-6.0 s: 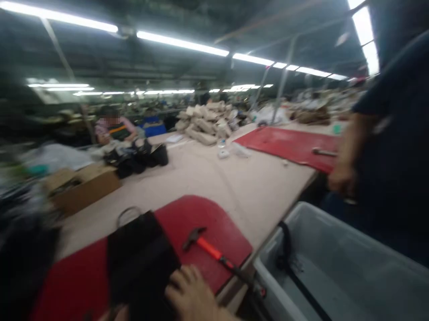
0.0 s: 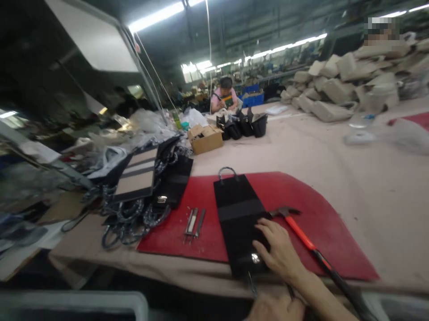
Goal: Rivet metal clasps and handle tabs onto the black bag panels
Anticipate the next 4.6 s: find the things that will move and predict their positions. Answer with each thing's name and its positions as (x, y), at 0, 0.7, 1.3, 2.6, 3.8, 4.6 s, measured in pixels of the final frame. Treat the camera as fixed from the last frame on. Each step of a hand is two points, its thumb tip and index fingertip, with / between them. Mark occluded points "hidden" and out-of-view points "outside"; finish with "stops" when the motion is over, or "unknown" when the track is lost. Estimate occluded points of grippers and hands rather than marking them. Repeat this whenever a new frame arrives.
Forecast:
black bag panel with handles: (241, 218) (239, 214) (239, 211) (238, 209) stops
silver pronged punch tool: (192, 224) (192, 224) (192, 224) (190, 221) (208, 230) (215, 233)
right hand: (259, 243)/(257, 231) (246, 262)/(245, 235) (248, 262)/(243, 233) (245, 259)/(243, 230) stops

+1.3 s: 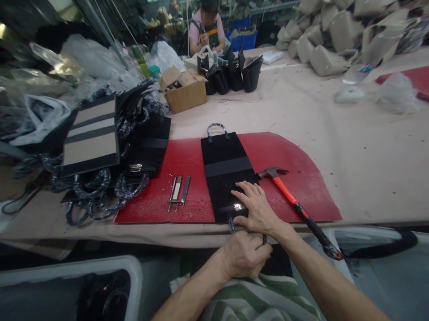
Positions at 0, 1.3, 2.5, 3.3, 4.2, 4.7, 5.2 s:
silver pronged punch tool: (176, 191) (174, 187) (195, 194) (203, 197) (206, 197) (204, 193) (203, 193)
left hand: (267, 256)/(264, 254) (176, 193)/(173, 196) (207, 199)/(207, 195) (214, 203)/(215, 199) (216, 203)/(216, 200) (214, 202)/(215, 198) (213, 201)/(214, 197)
right hand: (236, 218)/(232, 193) (233, 216)/(231, 191) (230, 215)/(231, 191) (231, 216)/(231, 191) (232, 215)/(231, 192) (233, 225)/(224, 218) (228, 224)/(220, 214)

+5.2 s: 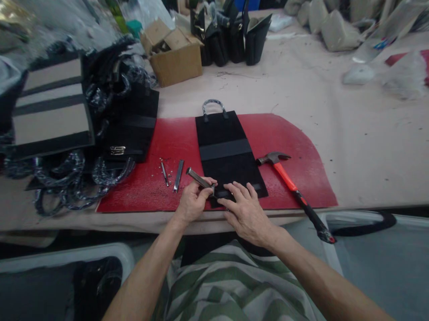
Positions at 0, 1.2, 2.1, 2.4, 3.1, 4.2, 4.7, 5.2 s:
black bag panel with handles: (227, 155) (228, 155) (228, 155) (228, 155) (228, 155) (232, 156) (233, 157) (236, 157)
orange-handled claw hammer: (289, 183) (289, 181) (277, 200) (285, 192) (295, 183) (296, 186) stops
silver pronged punch tool: (200, 179) (213, 189) (221, 187) (220, 188) (221, 186) (223, 184) (238, 183) (241, 178)
left hand: (211, 188)/(213, 184) (219, 194)/(222, 188) (221, 193)/(224, 192) (220, 194)/(224, 190) (221, 194)/(224, 190) (235, 189)/(236, 187) (248, 190)/(251, 188) (250, 189)/(253, 188)
right hand: (227, 212)/(218, 201) (285, 188)/(287, 181) (296, 214)/(303, 225) unknown

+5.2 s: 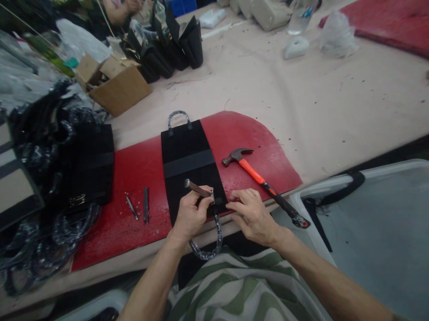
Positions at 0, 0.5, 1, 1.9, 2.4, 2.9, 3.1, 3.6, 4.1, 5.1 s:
orange-handled claw hammer: (258, 178) (258, 178) (258, 178) (257, 181) (323, 155) (292, 212) (285, 192) (261, 170) stops
silver pronged punch tool: (199, 190) (198, 189) (201, 190) (210, 194) (213, 193) (214, 194) (215, 194) (214, 197) (155, 184) (113, 225)
left hand: (210, 198)/(213, 195) (208, 197)/(212, 192) (210, 198)/(214, 194) (216, 202)/(219, 198) (217, 203)/(221, 201) (218, 203)/(222, 200) (218, 203)/(222, 199) (218, 203)/(221, 200) (168, 186)/(173, 185) (183, 216)/(186, 214)
right hand: (234, 214)/(226, 209) (230, 216)/(219, 209) (230, 217)/(219, 210) (264, 197)/(265, 192) (293, 186)/(292, 200) (297, 235)/(308, 244) (281, 203)/(291, 215) (234, 194)/(228, 182) (223, 208)/(217, 189) (217, 203)/(211, 204)

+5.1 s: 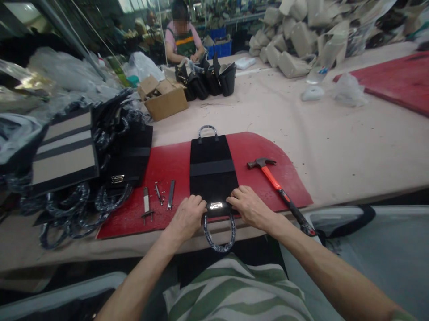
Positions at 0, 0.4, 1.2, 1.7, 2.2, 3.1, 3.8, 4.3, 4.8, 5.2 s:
silver pronged punch tool: (146, 202) (146, 202) (146, 202) (146, 202) (144, 191) (147, 202) stops
dark flat metal chisel: (171, 194) (171, 194) (171, 194) (171, 194) (171, 194) (182, 191) (202, 195) (207, 200) stops
left hand: (202, 209)/(205, 209) (198, 212)/(202, 214) (200, 221)/(209, 212) (199, 220)/(207, 212) (153, 195)/(156, 196) (188, 194)/(183, 192) (209, 200)/(207, 196) (211, 203)/(213, 201) stops
right hand: (235, 204)/(229, 204) (237, 208)/(230, 210) (231, 214)/(225, 200) (227, 214)/(224, 200) (227, 211)/(225, 198) (228, 215)/(225, 200) (227, 215)/(224, 199) (228, 215)/(224, 199) (270, 195)/(271, 186) (272, 196)/(274, 196)

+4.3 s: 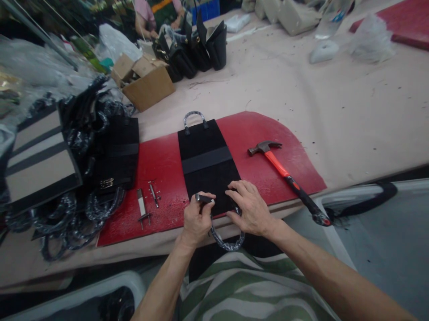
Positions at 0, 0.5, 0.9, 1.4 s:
orange-handled claw hammer: (282, 171) (281, 171) (279, 178) (295, 170)
right hand: (230, 211)/(224, 195) (277, 184)/(277, 174) (279, 186)/(282, 185) (278, 189)/(284, 203)

